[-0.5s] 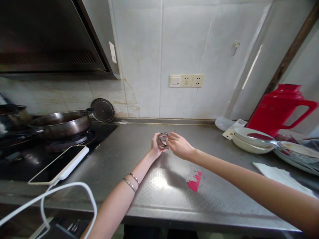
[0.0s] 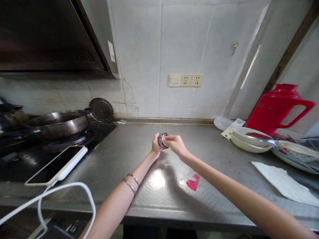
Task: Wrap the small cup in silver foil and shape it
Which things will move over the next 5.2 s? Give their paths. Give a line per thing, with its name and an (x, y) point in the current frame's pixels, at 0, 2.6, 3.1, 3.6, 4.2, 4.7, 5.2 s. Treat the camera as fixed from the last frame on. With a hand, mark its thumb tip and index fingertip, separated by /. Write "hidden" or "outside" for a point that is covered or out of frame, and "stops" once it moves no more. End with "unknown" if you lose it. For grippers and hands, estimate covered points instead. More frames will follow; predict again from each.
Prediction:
small faceted glass cup: hidden (162, 142) (163, 142) (164, 143) (165, 142) (165, 142) (168, 144)
small folded white tissue: (163, 139) (162, 142) (162, 142) (162, 141) (164, 143) (164, 142) (171, 146)
right hand: (165, 142)/(164, 146) (171, 155)/(164, 151) (171, 154)/(166, 149) (176, 154)/(161, 145) (169, 157)/(160, 144) (166, 152)/(162, 149) (179, 144)/(174, 147)

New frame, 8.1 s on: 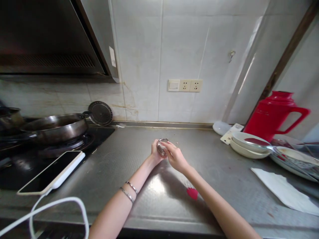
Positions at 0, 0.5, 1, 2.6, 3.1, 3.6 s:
small faceted glass cup: (162, 147) (165, 150) (168, 153) hidden (164, 150) (164, 149)
small folded white tissue: hidden (163, 142) (173, 136) (167, 142) stops
right hand: (166, 148)/(159, 143) (168, 146)/(162, 142) (178, 139)/(172, 136) (175, 148)/(166, 145) (175, 150)/(166, 149) (174, 148)/(167, 146)

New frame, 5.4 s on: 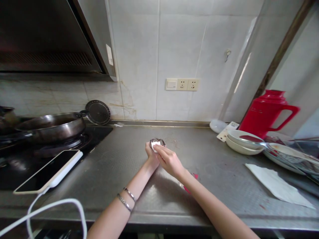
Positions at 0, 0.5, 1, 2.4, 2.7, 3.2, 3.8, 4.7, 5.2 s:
small faceted glass cup: (158, 145) (161, 144) (156, 143) (165, 149) (168, 143) (167, 143) (166, 144) (165, 148) (165, 149)
small folded white tissue: (156, 145) (155, 144) (164, 145) (171, 141) (177, 137) (172, 138) (173, 137) (168, 142) (170, 140)
left hand: (152, 141)/(158, 146) (168, 143)/(167, 139) (150, 138)/(160, 138) (160, 138)/(169, 145) (158, 137)/(157, 134) (174, 152)/(160, 134) (173, 153)/(166, 138) (167, 159)/(166, 140) (167, 159)/(167, 141)
right hand: (159, 154)/(151, 148) (159, 152)/(151, 147) (169, 147)/(162, 145) (168, 146)/(167, 146) (172, 141)/(172, 141) (167, 144)/(168, 138) (173, 139)/(168, 141) (172, 146)/(165, 142) (173, 141)/(169, 144)

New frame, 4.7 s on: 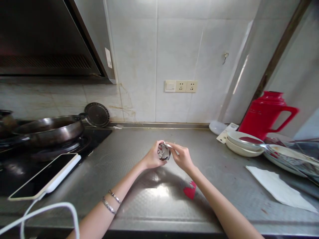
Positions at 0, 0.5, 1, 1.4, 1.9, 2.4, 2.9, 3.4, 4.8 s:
small folded white tissue: (167, 145) (170, 143) (169, 143) (161, 150) (169, 143) (162, 151) (165, 145) (173, 141) (164, 146)
left hand: (166, 162)/(165, 143) (167, 162)/(166, 143) (167, 163)/(164, 135) (165, 163)/(162, 136) (168, 164)/(165, 137) (166, 160)/(162, 136) (169, 164)/(168, 145) stops
right hand: (171, 149)/(164, 145) (172, 144)/(168, 146) (171, 146)/(166, 144) (166, 155)/(159, 151) (171, 146)/(166, 144) (168, 154)/(161, 150) (170, 148)/(164, 145) (177, 142)/(171, 141) (166, 154)/(161, 150)

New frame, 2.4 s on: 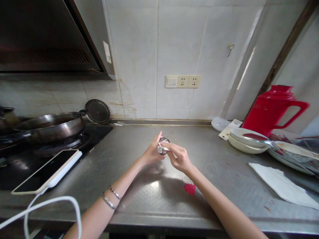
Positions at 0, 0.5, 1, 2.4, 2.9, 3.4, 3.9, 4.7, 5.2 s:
small folded white tissue: (161, 147) (166, 141) (174, 137) (164, 142) (171, 139) (166, 141) (173, 136) (170, 137) (161, 142)
left hand: (166, 156)/(162, 132) (170, 160)/(169, 142) (170, 159)/(168, 140) (169, 158)/(169, 141) (169, 159)/(169, 139) (169, 157)/(167, 139) (170, 158)/(166, 138) stops
right hand: (168, 150)/(160, 146) (170, 144)/(164, 141) (178, 138)/(172, 137) (166, 151)/(161, 146) (172, 140)/(167, 141) (170, 146)/(163, 140) (175, 138)/(169, 137) (173, 141)/(167, 137) (167, 149)/(158, 142)

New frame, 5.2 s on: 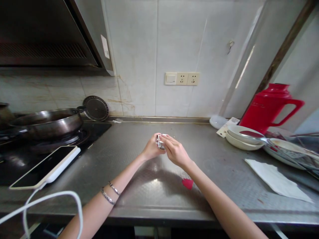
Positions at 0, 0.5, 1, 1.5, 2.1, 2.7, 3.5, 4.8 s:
small folded white tissue: (160, 138) (165, 138) (163, 138) (166, 135) (167, 135) (170, 135) (168, 134) (165, 135)
left hand: (166, 151)/(163, 135) (168, 153)/(165, 136) (165, 148)/(160, 134) (169, 150)/(164, 136) (172, 154)/(167, 139) (170, 148)/(164, 137) (171, 150)/(166, 140) (168, 142)/(164, 135)
right hand: (165, 145)/(157, 139) (169, 141)/(162, 134) (168, 143)/(161, 135) (169, 141)/(164, 134) (170, 138)/(164, 134) (174, 138)/(168, 134) (172, 139)/(165, 133) (169, 146)/(160, 139)

